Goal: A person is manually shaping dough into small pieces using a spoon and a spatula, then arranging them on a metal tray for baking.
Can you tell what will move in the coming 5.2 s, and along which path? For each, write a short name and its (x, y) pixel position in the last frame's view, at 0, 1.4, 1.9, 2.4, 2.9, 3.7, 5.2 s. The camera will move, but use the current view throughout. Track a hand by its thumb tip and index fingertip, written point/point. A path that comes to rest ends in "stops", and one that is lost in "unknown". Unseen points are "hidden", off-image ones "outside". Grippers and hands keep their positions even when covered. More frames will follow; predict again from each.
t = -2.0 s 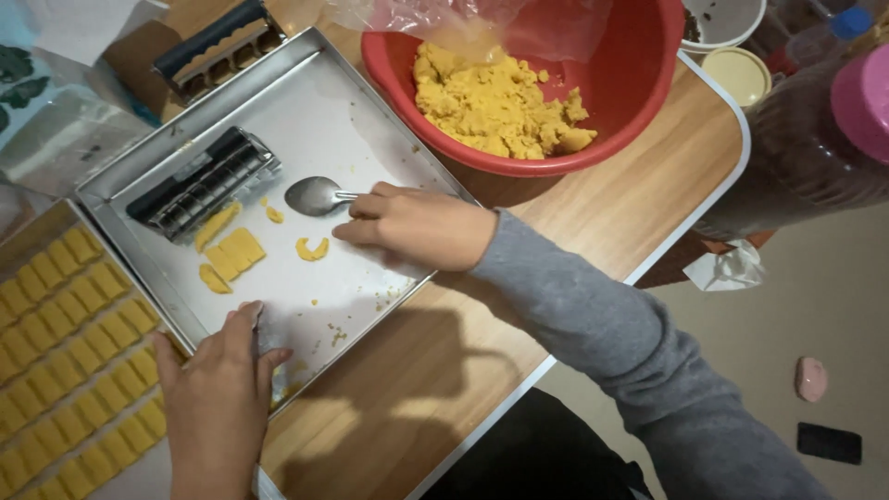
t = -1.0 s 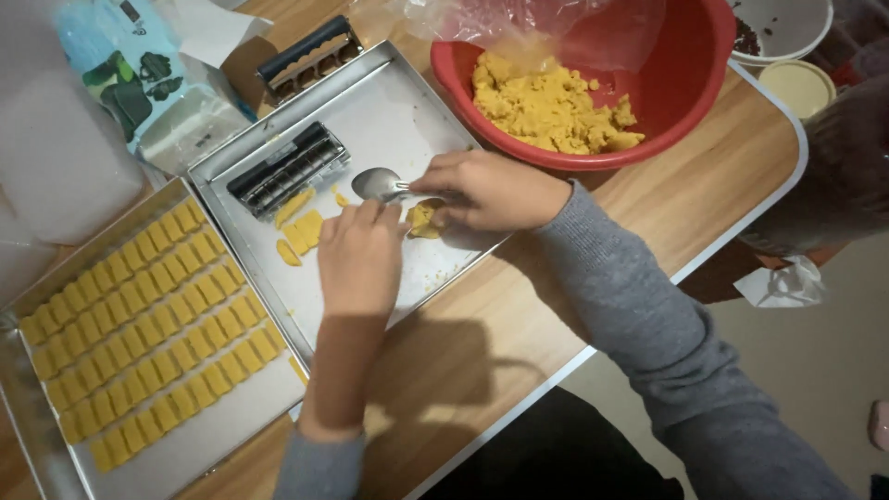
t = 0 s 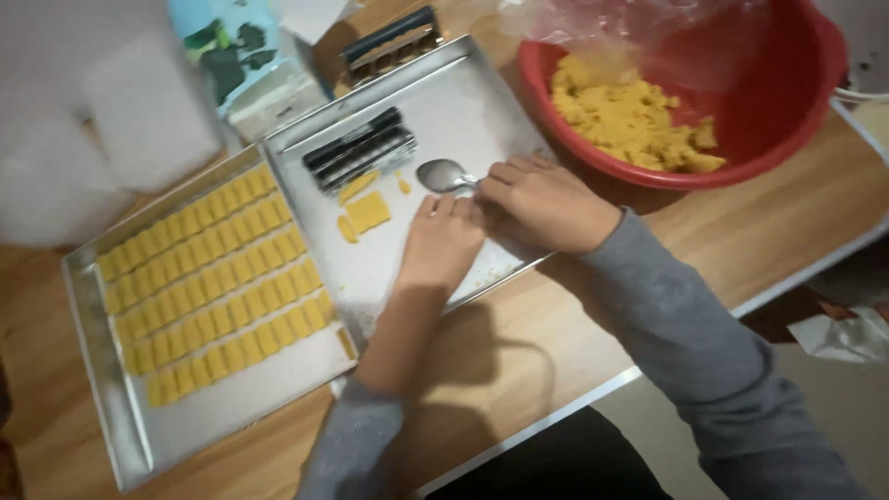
lump of yellow dough: hidden hidden (424, 248) (383, 274) (387, 274) (394, 275) hidden
left hand: (474, 225)/(476, 218) (488, 205)/(499, 207) (401, 244)/(425, 235) (381, 266)/(380, 259) (407, 276)/(391, 255) (385, 272)/(391, 266) (374, 278)/(381, 255)
right hand: (501, 230)/(491, 203) (523, 216)/(511, 197) (453, 251)/(424, 235) (401, 271)/(362, 264) (396, 281)/(381, 267) (394, 275)/(396, 278) (392, 291)/(375, 275)

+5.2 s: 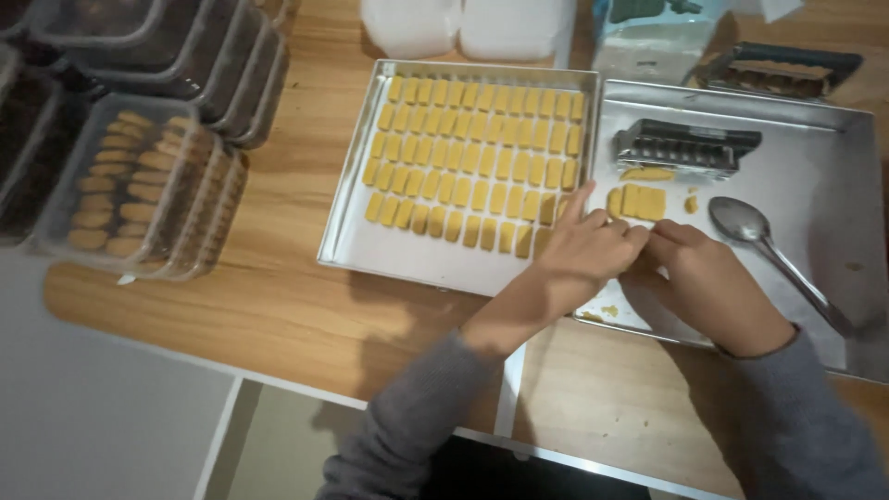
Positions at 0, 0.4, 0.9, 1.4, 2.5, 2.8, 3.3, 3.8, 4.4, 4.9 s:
metal spoon: (774, 254) (774, 254) (774, 254) (774, 254) (771, 225) (739, 224) (714, 274) (656, 286) (672, 279) (685, 291)
left hand: (611, 251)/(631, 236) (600, 253)/(634, 235) (625, 268)/(628, 258) (589, 392)/(589, 401) (596, 317)/(593, 335) (594, 313)/(591, 333) (592, 311)/(590, 337) (599, 313)/(591, 334) (606, 311)/(598, 320) (597, 312)/(597, 320)
right hand: (628, 274)/(623, 249) (634, 275)/(626, 249) (766, 270)/(770, 217) (840, 310)/(843, 286) (790, 260)/(784, 250) (788, 214)/(787, 214) (716, 280)/(713, 258) (668, 309)/(662, 278) (664, 301)/(662, 275) (669, 302)/(665, 281)

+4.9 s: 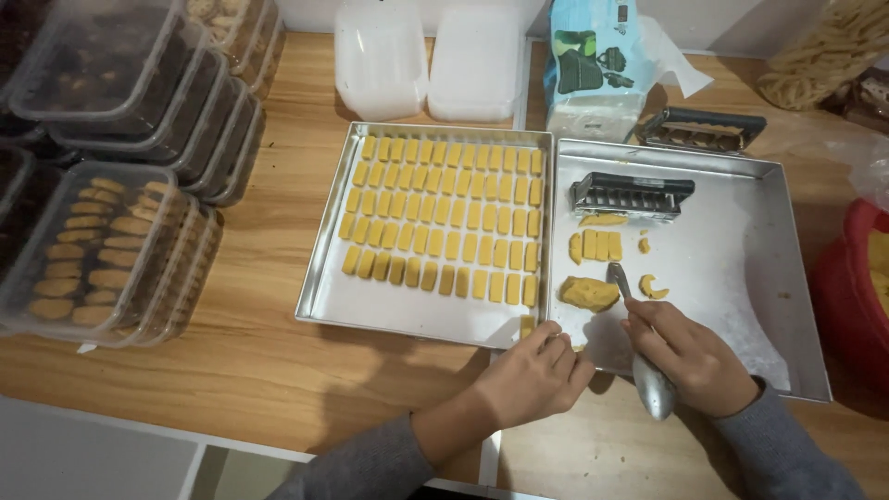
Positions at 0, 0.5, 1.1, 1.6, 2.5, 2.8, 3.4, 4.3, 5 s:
metal spoon: (639, 337) (641, 325) (637, 310) (606, 369) (647, 416) (687, 371) (673, 380) (674, 372) (672, 371)
small rectangular dough piece: (614, 246) (614, 245) (621, 231) (573, 272) (567, 284) (594, 320) (604, 340) stops
left hand: (569, 352)/(569, 360) (571, 352)/(571, 359) (572, 351)/(576, 359) (576, 289)/(570, 257) (562, 284)/(565, 268) (589, 321)/(585, 308) (612, 353)/(601, 320) (601, 343)/(589, 314) (614, 334)/(601, 308)
right hand: (632, 338)/(627, 319) (636, 331)/(624, 302) (636, 323)/(625, 294) (595, 369)/(620, 380) (627, 382)/(632, 370) (619, 370)/(639, 355) (616, 358)/(623, 326) (617, 356)/(623, 328) (611, 352)/(621, 320)

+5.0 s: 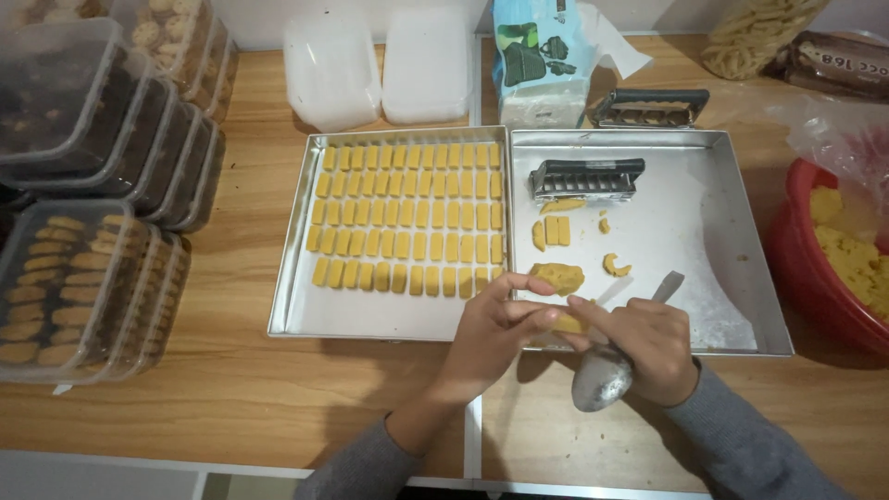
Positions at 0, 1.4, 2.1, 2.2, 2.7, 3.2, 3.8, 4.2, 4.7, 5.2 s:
left hand: (569, 314)/(558, 291) (581, 337)/(562, 293) (569, 327)/(552, 290) (568, 328)/(551, 291) (567, 328)/(552, 291) (566, 325)/(553, 291) (560, 313)/(555, 288) (564, 312)/(557, 287) (572, 320)/(560, 289) (568, 326)/(553, 292)

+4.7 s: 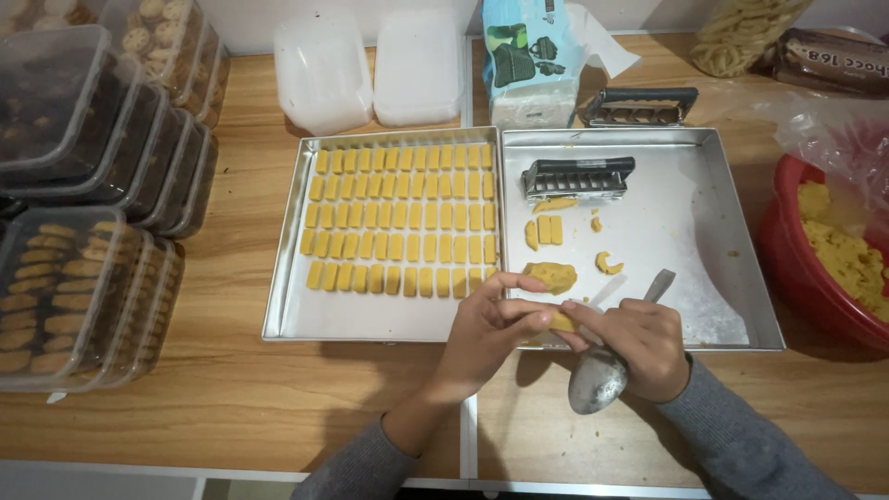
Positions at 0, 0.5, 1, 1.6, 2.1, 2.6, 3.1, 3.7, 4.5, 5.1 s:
small rectangular dough piece: (560, 321) (557, 320) (555, 317) (559, 320) (553, 318) (439, 270) (300, 254) (300, 262) (299, 272) (295, 272)
left hand: (563, 318)/(552, 287) (559, 324)/(546, 290) (558, 321)/(543, 289) (562, 326)/(548, 296) (551, 322)/(542, 293) (440, 274)/(436, 249) (299, 261)/(303, 247) (295, 271)/(300, 258) (292, 286)/(302, 258) (275, 297)/(295, 261)
right hand: (568, 327)/(566, 304) (569, 327)/(566, 308) (572, 326)/(569, 304) (573, 324)/(563, 300) (571, 324)/(564, 301) (580, 319)/(571, 298) (575, 315)/(578, 291) stops

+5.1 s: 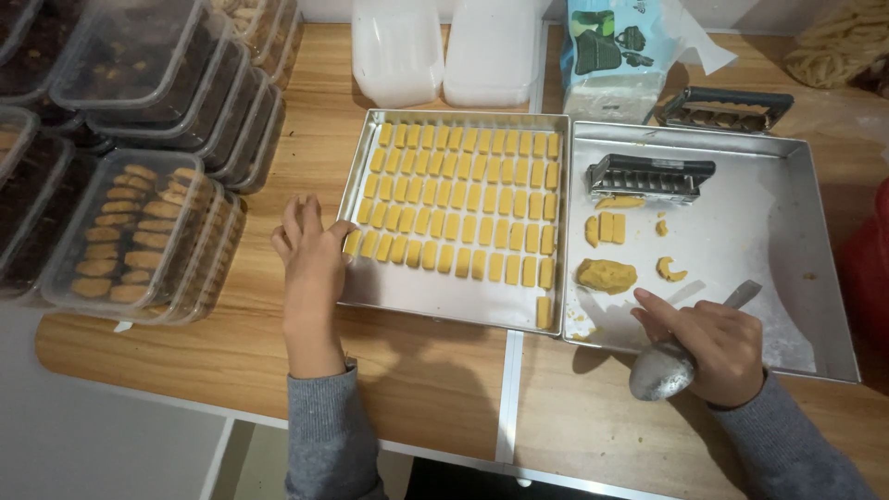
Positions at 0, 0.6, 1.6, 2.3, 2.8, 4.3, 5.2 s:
metal spoon: (692, 342) (699, 343) (707, 294) (681, 309) (657, 311) (656, 278) (620, 345)
small rectangular dough piece: (618, 229) (618, 229) (618, 229) (618, 229) (618, 229) (629, 215) (566, 258)
left hand: (329, 264)/(351, 231) (342, 260)/(355, 230) (552, 297)/(561, 303) (611, 329)/(616, 337) (606, 330)/(610, 339) (610, 326)/(602, 351) (565, 253)/(563, 244)
right hand: (641, 318)/(648, 295) (645, 316)/(655, 292) (675, 319)/(693, 278) (658, 331)/(671, 301) (638, 330)/(650, 304) (636, 320)/(650, 275) (625, 379)/(618, 363)

